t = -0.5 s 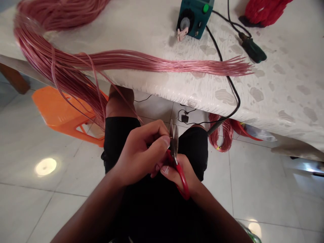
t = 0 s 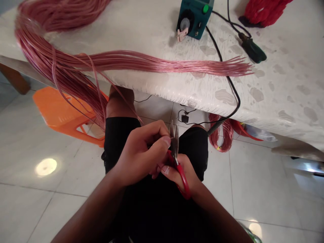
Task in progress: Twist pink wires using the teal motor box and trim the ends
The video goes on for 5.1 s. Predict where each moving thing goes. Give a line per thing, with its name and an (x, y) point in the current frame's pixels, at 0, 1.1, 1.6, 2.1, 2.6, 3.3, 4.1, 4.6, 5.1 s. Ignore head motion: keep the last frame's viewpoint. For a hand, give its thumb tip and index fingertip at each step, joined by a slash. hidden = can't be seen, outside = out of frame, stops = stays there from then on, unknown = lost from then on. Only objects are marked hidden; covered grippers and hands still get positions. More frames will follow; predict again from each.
red-handled scissors: (175, 159) (179, 157) (197, 148) (249, 117) (270, 82) (274, 85) stops
single pink wire strand: (138, 117) (140, 117) (137, 114) (137, 107) (119, 104) hidden hidden hidden hidden
left hand: (169, 138)/(166, 150) (168, 140)/(165, 150) (172, 134)/(170, 146) (169, 134)/(160, 146) (165, 126)/(156, 148) unknown
right hand: (158, 169)/(158, 174) (161, 164)/(159, 171) (189, 144)/(180, 160) (236, 122)/(238, 126) (282, 85)/(280, 86) (264, 92)/(258, 92) (263, 92)/(258, 92) (261, 93)/(259, 93) (259, 96)/(258, 94)

